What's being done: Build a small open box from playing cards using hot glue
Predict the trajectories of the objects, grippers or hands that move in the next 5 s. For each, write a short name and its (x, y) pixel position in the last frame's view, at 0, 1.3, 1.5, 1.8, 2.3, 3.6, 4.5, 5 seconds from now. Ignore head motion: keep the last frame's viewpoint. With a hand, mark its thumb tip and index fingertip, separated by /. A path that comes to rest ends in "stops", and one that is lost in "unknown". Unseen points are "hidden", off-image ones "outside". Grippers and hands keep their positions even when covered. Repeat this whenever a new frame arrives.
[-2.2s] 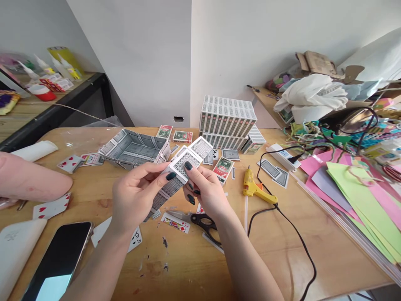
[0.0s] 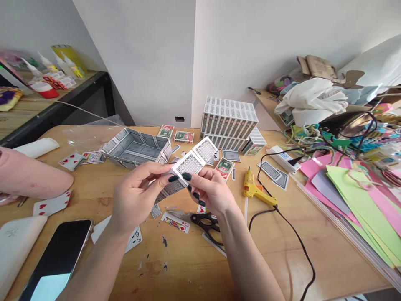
long strip of joined playing cards: (176, 178) (154, 196) (157, 194) (167, 222) (170, 247) (167, 265) (147, 282) (135, 244)
small card piece with red hearts: hidden hidden hidden hidden hidden (191, 168) (204, 163) (203, 158)
left hand: (171, 175)/(172, 169) (88, 171)/(103, 181) unknown
right hand: (187, 175)/(193, 186) (183, 175)/(183, 183) (189, 172)/(191, 174) (190, 181)/(194, 183) (192, 192)/(192, 174) (203, 181)/(198, 181) (207, 155)/(208, 160) (204, 164)/(202, 165)

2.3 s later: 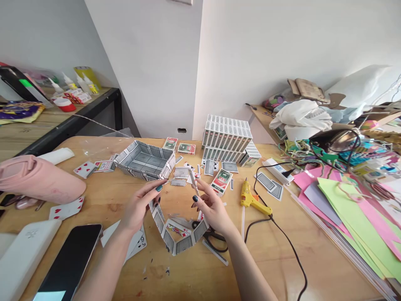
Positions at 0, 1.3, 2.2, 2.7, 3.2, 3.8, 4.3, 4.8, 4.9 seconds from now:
long strip of joined playing cards: (175, 247) (170, 268) (157, 273) (148, 241) (146, 247) (146, 242) (157, 235) stops
yellow hot glue gun: (252, 199) (252, 199) (252, 199) (252, 199) (252, 199) (252, 199) (248, 196) (255, 179) (254, 175)
small card piece with red hearts: hidden (193, 178) (206, 174) (205, 170) (200, 173) (195, 193) (190, 195) stops
left hand: (159, 189)/(164, 181) (160, 192)/(169, 187) (186, 177)/(190, 174) (189, 175)/(190, 175) (192, 178)/(192, 180) (182, 173)/(181, 158) (171, 167)/(164, 163) (186, 170)/(182, 153) (189, 172)/(185, 154)
right hand: (195, 199)/(195, 183) (204, 190)/(200, 189) (208, 167)/(209, 171) (206, 175)/(204, 175) (206, 176)/(201, 179) (207, 190)/(203, 188) (259, 206)/(251, 197) (249, 188)/(244, 183) (246, 183)/(237, 183)

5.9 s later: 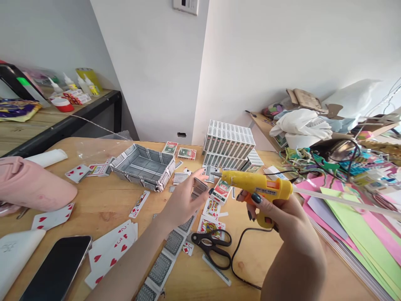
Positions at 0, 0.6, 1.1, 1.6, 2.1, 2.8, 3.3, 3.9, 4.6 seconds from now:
long strip of joined playing cards: (172, 246) (178, 247) (183, 246) (183, 244) (186, 245) (185, 239) stops
yellow hot glue gun: (259, 188) (243, 179) (246, 176) (235, 179) (244, 175) (265, 179) (248, 190) (246, 190) (249, 186)
left hand: (208, 191)/(206, 171) (212, 199)/(207, 169) (212, 198)/(208, 171) (212, 193)/(206, 171) (210, 193)/(206, 174) (204, 187)/(199, 172) (205, 189)/(198, 171) (205, 188)/(198, 171) (206, 191)/(201, 173)
right hand: (254, 194)/(246, 198) (219, 192)/(222, 187) (218, 188)/(222, 185) (218, 186)/(219, 187) (220, 182)/(220, 182) (233, 188)/(230, 188) (226, 202)/(222, 196) (226, 202)/(226, 204) (224, 198)/(220, 196)

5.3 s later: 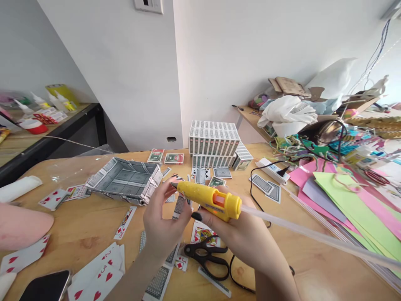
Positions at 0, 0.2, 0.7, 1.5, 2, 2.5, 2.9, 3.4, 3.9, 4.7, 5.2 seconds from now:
long strip of joined playing cards: (169, 258) (169, 256) (171, 254) (172, 254) (174, 251) (176, 250) (180, 248) (182, 245) (185, 243) (189, 244) (190, 243)
left hand: (188, 202)/(176, 180) (187, 201)/(175, 179) (188, 200)/(174, 178) (191, 198)/(169, 176) (187, 198)/(164, 174) (185, 197)/(164, 173) (185, 198)/(163, 173) (183, 196)/(162, 170) (179, 197)/(162, 172) (170, 192)/(153, 171) (166, 190)/(151, 170)
right hand: (200, 211)/(201, 211) (199, 211)/(200, 213) (201, 209)/(198, 201) (205, 208)/(197, 200) (206, 208)/(198, 200) (205, 209)/(200, 203) (205, 210)/(200, 204) (205, 213)/(198, 204) (207, 212)/(199, 205) (202, 212)/(194, 205) unknown

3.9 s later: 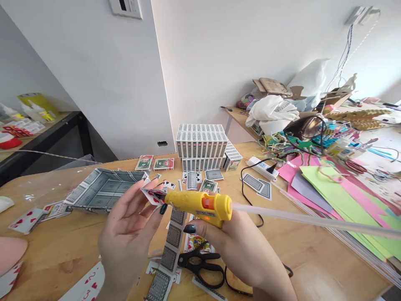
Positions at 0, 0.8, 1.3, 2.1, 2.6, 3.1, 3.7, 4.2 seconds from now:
long strip of joined playing cards: (169, 258) (175, 258) (176, 257) (154, 297) outside outside outside (138, 293)
yellow hot glue gun: hidden hidden (228, 203) (232, 204) (221, 230) stops
small card piece with red hearts: hidden hidden hidden hidden (179, 223) (175, 225) (191, 191) (222, 193)
left hand: (163, 207)/(144, 183) (153, 203)/(133, 182) (147, 201)/(131, 181) (156, 201)/(136, 180) (118, 206)/(96, 183) (112, 208)/(89, 179) (165, 210)/(148, 184) (202, 196)/(202, 173)

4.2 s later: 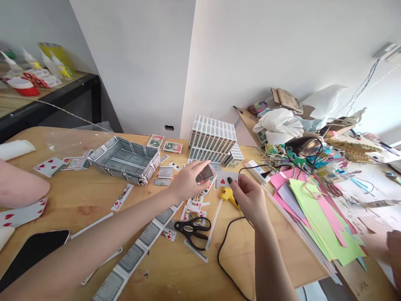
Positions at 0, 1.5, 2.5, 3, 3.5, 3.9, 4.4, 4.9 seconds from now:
long strip of joined playing cards: (149, 235) (160, 222) (167, 214) (166, 216) (170, 215) (169, 214) (170, 213) (162, 219)
small card piece with red hearts: (226, 180) (217, 184) (217, 184) (214, 185) (213, 185) (213, 186) (212, 186) (203, 181)
left hand: (207, 179)/(211, 162) (208, 194)/(213, 178) (208, 186)/(214, 182) (206, 185)/(210, 183) (206, 185)/(208, 184) (207, 187)/(209, 186) (206, 186)/(206, 185) (200, 177)/(200, 177)
right hand: (230, 181)/(230, 187) (220, 184)/(223, 191) (220, 185)/(222, 192) (217, 183)/(217, 191) (217, 184)/(215, 190) (216, 184)/(215, 190) (215, 183)/(214, 189) (200, 183)/(204, 186)

